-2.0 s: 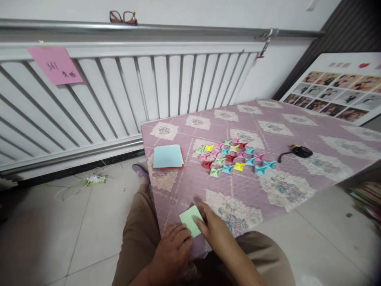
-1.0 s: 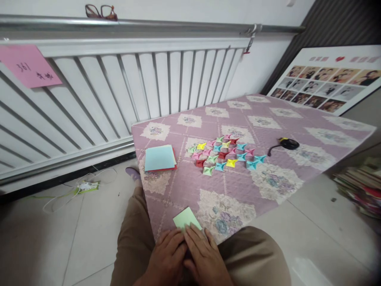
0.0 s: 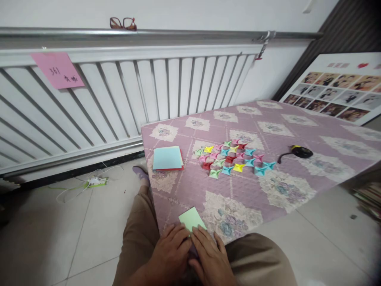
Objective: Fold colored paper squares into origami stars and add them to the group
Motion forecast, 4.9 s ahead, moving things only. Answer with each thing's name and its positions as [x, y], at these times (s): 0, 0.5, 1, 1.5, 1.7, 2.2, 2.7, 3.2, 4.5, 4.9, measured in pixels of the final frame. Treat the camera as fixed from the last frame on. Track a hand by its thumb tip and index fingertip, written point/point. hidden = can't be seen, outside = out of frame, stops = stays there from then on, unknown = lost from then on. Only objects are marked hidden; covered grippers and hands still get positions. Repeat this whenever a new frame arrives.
left hand: [190, 250]/[193, 241] [182, 244]/[183, 219] [196, 264]/[194, 232] [194, 265]/[197, 235] [193, 265]/[196, 236] [191, 267]/[196, 236] unknown
right hand: [194, 257]/[187, 235] [191, 259]/[185, 237] [198, 257]/[191, 236] [192, 245]/[185, 224] [197, 232]/[192, 214] [194, 215]/[194, 203] [195, 215]/[193, 209] [194, 217]/[194, 219] [199, 225]/[200, 229] [201, 226]/[202, 233]

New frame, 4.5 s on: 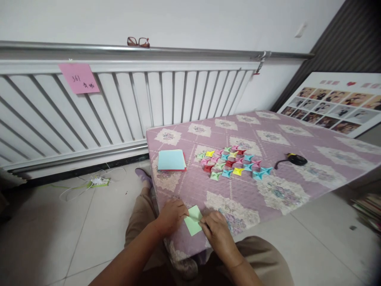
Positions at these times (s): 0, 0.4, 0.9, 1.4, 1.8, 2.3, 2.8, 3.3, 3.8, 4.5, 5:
left hand: [186, 214]/[188, 217] [184, 215]/[188, 218] [185, 216]/[188, 220] [185, 218]/[185, 219] [184, 220]/[185, 218] [184, 223]/[187, 219] [186, 227]/[194, 220] [187, 227]/[191, 221] [179, 222]/[184, 214] [189, 236]/[194, 224] [189, 239]/[197, 225]
right hand: [201, 221]/[202, 225] [203, 222]/[203, 228] [205, 222]/[206, 231] [205, 225]/[205, 232] [206, 225]/[204, 231] [207, 228]/[200, 225] [212, 231]/[204, 223] [200, 235]/[191, 221] [192, 242]/[190, 224] [202, 247]/[199, 228] [200, 216]/[200, 205]

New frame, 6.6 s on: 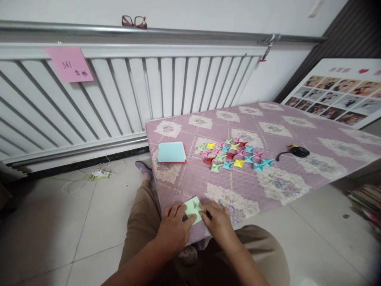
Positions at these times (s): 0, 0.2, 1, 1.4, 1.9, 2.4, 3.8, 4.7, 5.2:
left hand: [190, 229]/[197, 216] [190, 229]/[197, 216] [187, 228]/[196, 213] [187, 228]/[196, 215] [189, 231]/[196, 217] [190, 232]/[194, 218] [185, 236]/[195, 225] [193, 212]/[192, 202] [192, 212]/[192, 201]
right hand: [203, 211]/[202, 214] [203, 212]/[202, 215] [202, 217]/[199, 216] [203, 218]/[199, 216] [206, 221]/[200, 217] [193, 228]/[188, 214] [202, 211]/[204, 196] stops

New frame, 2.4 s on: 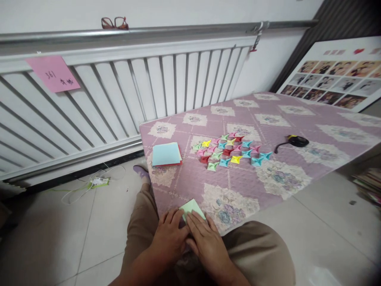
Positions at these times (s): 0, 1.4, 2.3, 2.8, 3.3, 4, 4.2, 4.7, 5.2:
light green origami paper: [192, 210] [191, 212] [194, 213] [194, 213] [195, 214] [193, 213] [192, 211] [197, 219] [193, 220]
left hand: [188, 237]/[192, 222] [183, 241]/[193, 229] [189, 215]/[188, 204] [189, 215]/[188, 204] [190, 215]/[189, 210] [191, 214]/[190, 213] [190, 212]/[189, 213] [195, 217]/[191, 219] [188, 226]/[190, 228]
right hand: [190, 233]/[184, 218] [199, 213]/[201, 197] [199, 213]/[200, 199] [199, 213]/[200, 200] [198, 213]/[199, 201] [196, 210]/[198, 216] [197, 210]/[196, 212] [203, 215]/[198, 217] [201, 224]/[196, 226]

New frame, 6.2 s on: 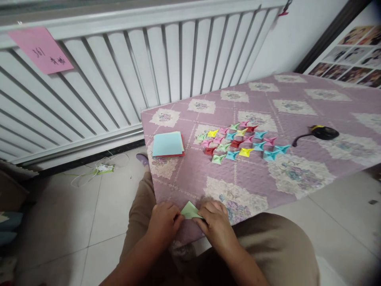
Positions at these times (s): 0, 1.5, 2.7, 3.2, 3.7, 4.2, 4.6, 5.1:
left hand: [181, 215]/[178, 219] [181, 212]/[178, 216] [190, 219]/[189, 218] [188, 218]/[192, 217] [186, 213]/[190, 215] [183, 231]/[188, 222] [181, 231]/[185, 220] [179, 232]/[183, 219]
right hand: [195, 216]/[198, 218] [199, 209]/[206, 218] [201, 211]/[204, 215] [202, 218]/[197, 214] [193, 224]/[187, 216] [194, 224]/[187, 216] [194, 225]/[186, 216] [191, 229]/[186, 217]

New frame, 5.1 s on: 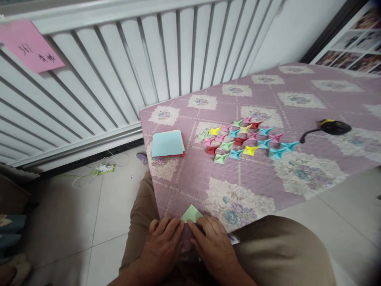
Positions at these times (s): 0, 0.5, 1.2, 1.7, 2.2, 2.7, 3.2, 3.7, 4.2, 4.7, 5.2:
left hand: [180, 239]/[184, 224] [186, 232]/[188, 223] [191, 240]/[195, 212] [191, 242]/[195, 212] [181, 247]/[187, 216] [179, 226]/[183, 218] [183, 222]/[185, 220] [184, 222]/[184, 220] [183, 216]/[184, 217] [181, 224]/[188, 217] [182, 227]/[187, 223]
right hand: [193, 234]/[188, 222] [198, 231]/[191, 223] [194, 235]/[191, 224] [208, 239]/[204, 228] [194, 225]/[189, 219] [195, 223]/[190, 218] [195, 221]/[191, 218] [193, 219]/[193, 220] [196, 213]/[193, 220] [195, 218]/[193, 225] [195, 221]/[196, 229]

